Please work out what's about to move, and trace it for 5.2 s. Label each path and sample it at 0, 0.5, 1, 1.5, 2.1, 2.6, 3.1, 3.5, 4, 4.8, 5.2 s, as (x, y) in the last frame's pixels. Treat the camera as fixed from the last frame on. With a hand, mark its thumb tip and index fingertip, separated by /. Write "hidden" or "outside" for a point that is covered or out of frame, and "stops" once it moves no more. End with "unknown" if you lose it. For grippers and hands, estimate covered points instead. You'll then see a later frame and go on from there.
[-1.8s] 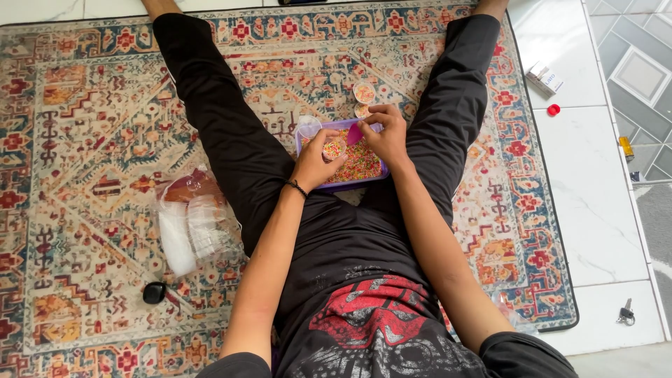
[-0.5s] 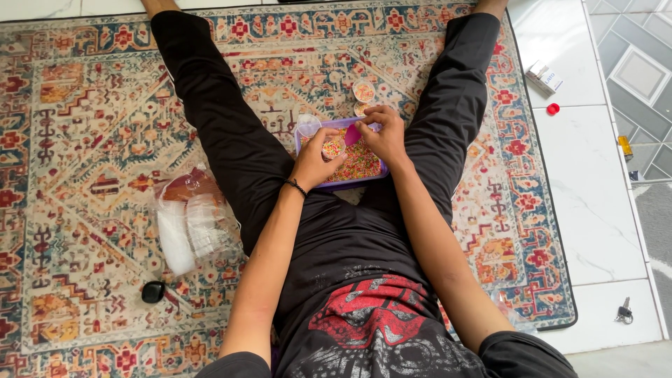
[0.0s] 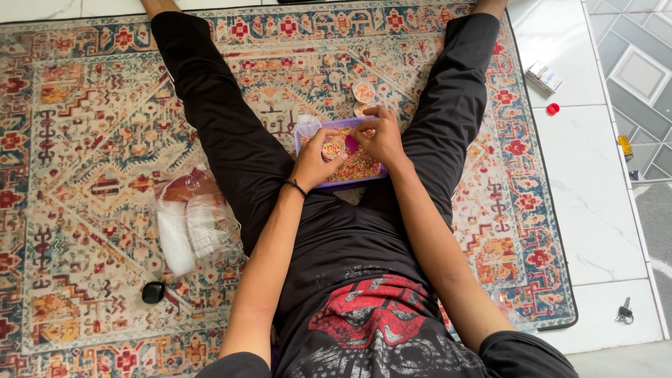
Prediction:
magenta plastic spoon: (352, 142) (353, 137) (358, 127) (358, 126) (358, 127) (357, 127) (358, 127) (358, 127) (357, 128) (360, 123) (361, 123)
right hand: (354, 132)/(355, 131) (355, 130)/(357, 128) (362, 119)/(365, 117) (362, 118)/(364, 117) (361, 118)/(364, 117) (362, 117)/(364, 118) (362, 117)/(364, 117) (362, 118)/(364, 117) (360, 119)/(362, 119) (365, 114)/(368, 115) (366, 114)/(369, 115)

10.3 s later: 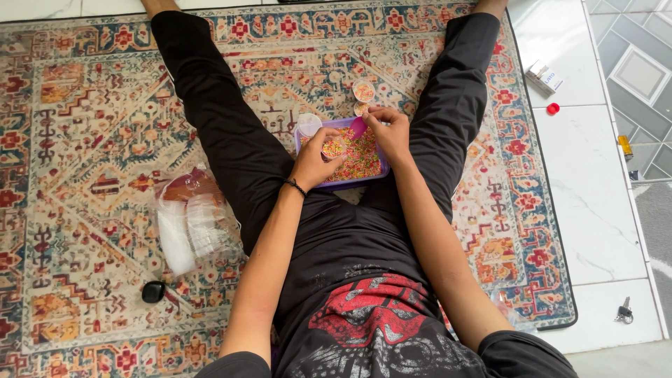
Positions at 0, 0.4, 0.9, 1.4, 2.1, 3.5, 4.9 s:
right hand: (363, 116)/(365, 118) (362, 116)/(365, 118) (362, 116)/(365, 118) (365, 114)/(366, 116) (356, 115)/(358, 117) (338, 141)/(339, 142) (340, 135)/(343, 132)

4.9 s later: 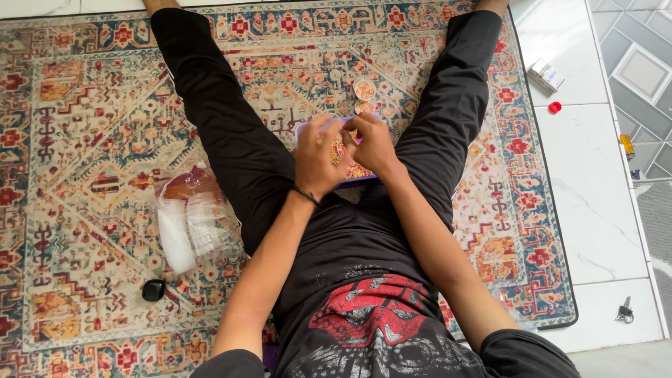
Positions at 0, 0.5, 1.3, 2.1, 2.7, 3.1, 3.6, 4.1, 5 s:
small clear plastic cup with hinged lid: (338, 150) (357, 148) stops
left hand: (353, 143)/(343, 121) (370, 176)/(364, 155) (271, 281)/(267, 277) (283, 288)/(269, 269) (281, 289)/(275, 274) (286, 309)/(279, 294) (289, 335)/(283, 321) (273, 293)/(271, 281) (346, 186)/(340, 174)
right hand: (342, 133)/(345, 129) (358, 140)/(360, 137) (447, 242)/(447, 220) (438, 270)/(447, 244) (444, 269)/(456, 242) (444, 238)/(450, 217) (451, 262)/(456, 237) (488, 271)/(488, 263) (390, 161)/(395, 159)

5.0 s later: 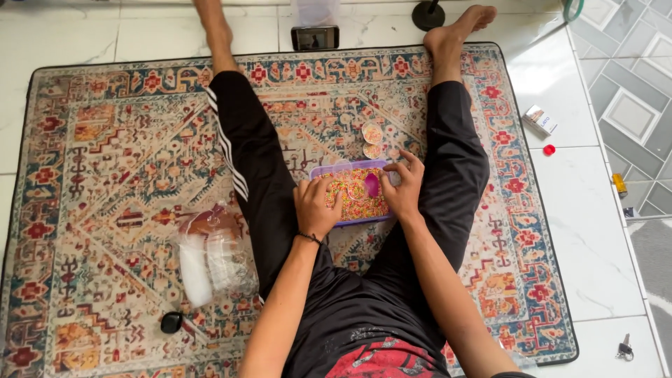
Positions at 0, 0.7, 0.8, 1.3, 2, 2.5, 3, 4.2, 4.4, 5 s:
small clear plastic cup with hinged lid: (356, 190) (356, 190) (356, 190) (357, 191) (353, 189) (346, 188) stops
left hand: (339, 195)/(334, 183) (352, 204)/(347, 179) (353, 203)/(348, 176) (355, 205)/(356, 179) (357, 198)/(357, 172) (353, 197)/(348, 172) (349, 194)/(343, 170) (357, 196)/(344, 174) stops
right hand: (381, 172)/(386, 170) (370, 182)/(373, 172) (368, 183)/(371, 176) (368, 186)/(371, 182) (371, 183)/(374, 180) (372, 182)/(374, 179) (371, 177)/(370, 173) (381, 176)/(380, 173) (375, 179)/(373, 176) (381, 172)/(379, 170)

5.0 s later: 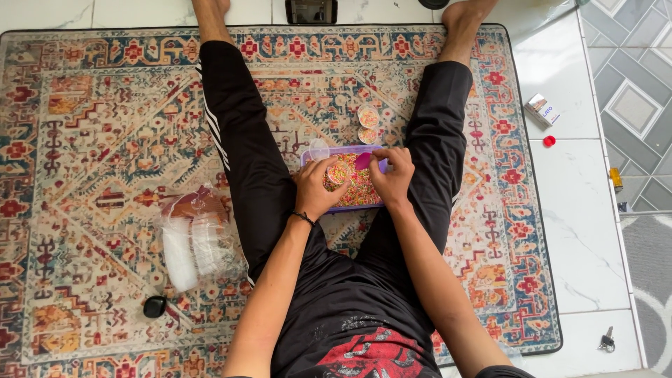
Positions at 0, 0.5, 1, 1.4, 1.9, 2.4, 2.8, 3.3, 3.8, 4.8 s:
magenta plastic spoon: (363, 161) (361, 161) (356, 171) (360, 166) (350, 166) (356, 175) (356, 169) (364, 160) stops
right hand: (374, 157)/(372, 154) (368, 158)/(367, 158) (360, 166)/(361, 165) (366, 161)/(366, 160) (359, 162)/(357, 162) (357, 171)/(358, 169) (362, 164)/(362, 159) (371, 157)/(372, 154) stops

